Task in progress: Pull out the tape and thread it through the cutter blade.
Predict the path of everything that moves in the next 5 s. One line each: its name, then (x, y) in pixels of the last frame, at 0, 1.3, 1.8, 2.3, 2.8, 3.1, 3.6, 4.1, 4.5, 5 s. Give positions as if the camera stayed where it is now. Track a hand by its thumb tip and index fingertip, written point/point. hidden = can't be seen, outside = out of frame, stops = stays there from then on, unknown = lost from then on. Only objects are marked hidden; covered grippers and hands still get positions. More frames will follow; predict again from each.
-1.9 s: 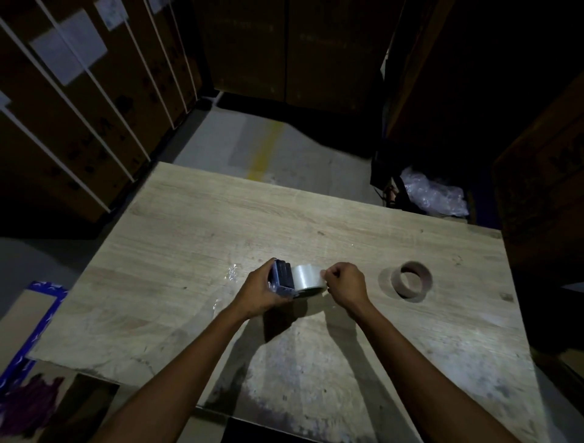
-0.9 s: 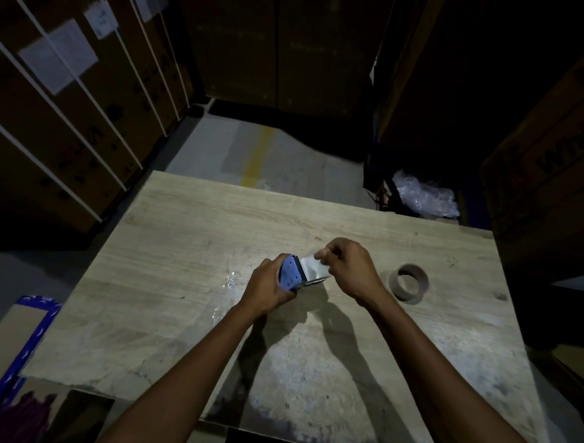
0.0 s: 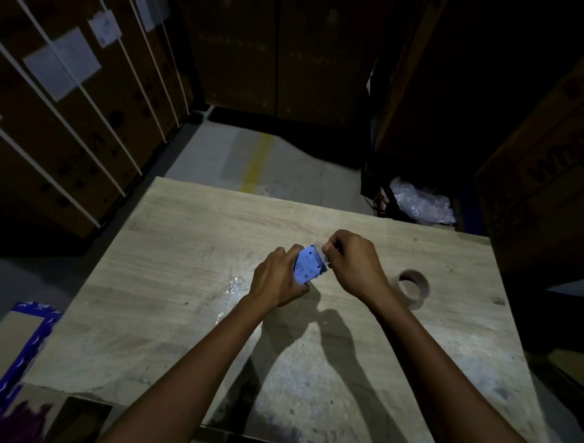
blue tape dispenser: (308, 264) (288, 251) (264, 271) (263, 312) (290, 331) (305, 337) (286, 332) (294, 336) (290, 337) (320, 335)
clear tape roll: (322, 258) hidden (275, 293) (277, 329) (316, 337) (333, 338) (302, 327) (309, 326) (311, 331) (345, 332)
left hand: (308, 286)/(301, 249) (289, 259)/(290, 235) (268, 259)/(277, 267) (275, 294)/(286, 306) (304, 311)/(313, 322) (314, 320)/(320, 332) (294, 321)/(300, 332) (291, 319)/(297, 326) (293, 325)/(301, 331) (319, 319)/(331, 326)
right hand: (331, 244)/(331, 255) (289, 259)/(286, 255) (252, 317)/(274, 267) (259, 351)/(280, 312) (302, 357)/(314, 316) (317, 354)/(327, 315) (295, 341)/(309, 320) (295, 341)/(305, 317) (295, 348)/(305, 316) (333, 332)/(343, 329)

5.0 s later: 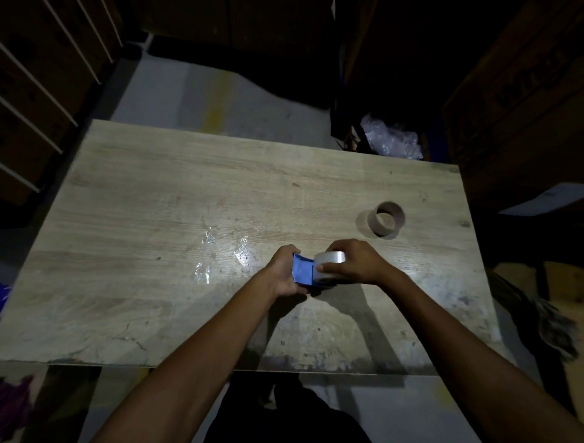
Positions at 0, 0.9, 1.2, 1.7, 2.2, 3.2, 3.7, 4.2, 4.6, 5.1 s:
blue tape dispenser: (305, 271) (357, 276) (359, 275) (349, 276) (348, 277) hidden hidden (358, 303) (341, 280) (347, 263)
clear tape roll: (329, 265) hidden hidden hidden hidden hidden hidden (391, 296) (371, 297) (346, 283)
left hand: (302, 256)/(314, 262) (336, 276)/(343, 271) (326, 290)/(326, 287) (319, 296)/(326, 273) (323, 292)/(330, 270) unknown
right hand: (317, 266)/(327, 263) (354, 267)/(369, 264) (361, 268)/(373, 264) (353, 281)/(354, 260) (359, 289)/(352, 265) unknown

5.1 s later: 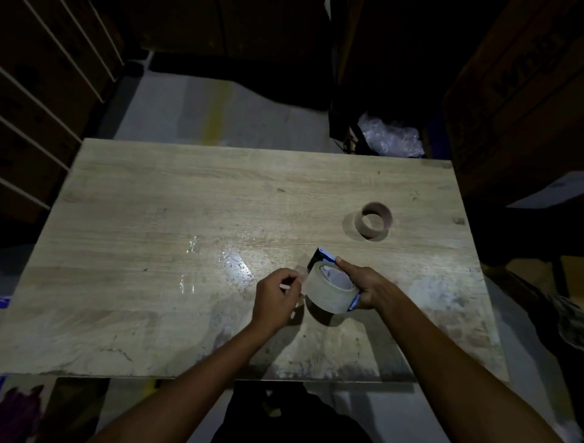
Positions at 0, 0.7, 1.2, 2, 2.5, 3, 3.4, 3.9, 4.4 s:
blue tape dispenser: (331, 268) (315, 280) (306, 297) (304, 290) (309, 290) (302, 288) (301, 287) (299, 288) (295, 288)
clear tape roll: (330, 288) (289, 291) (282, 288) (273, 265) (273, 265) (279, 268) (284, 270) stops
left hand: (297, 279)/(303, 280) (298, 278)/(302, 272) (299, 283)/(304, 279) (304, 279)/(295, 272) (306, 279)/(298, 271) (301, 282)/(302, 256) (301, 281)/(299, 256) (297, 277)/(291, 261) (295, 273)/(291, 256)
right hand: (335, 259)/(325, 272) (316, 280)/(313, 280) (304, 303)/(294, 304) (273, 304)/(275, 297) (301, 304)/(296, 301) (312, 292)/(311, 283) (310, 286)/(311, 278) (314, 277)/(315, 267) (316, 274)/(314, 265)

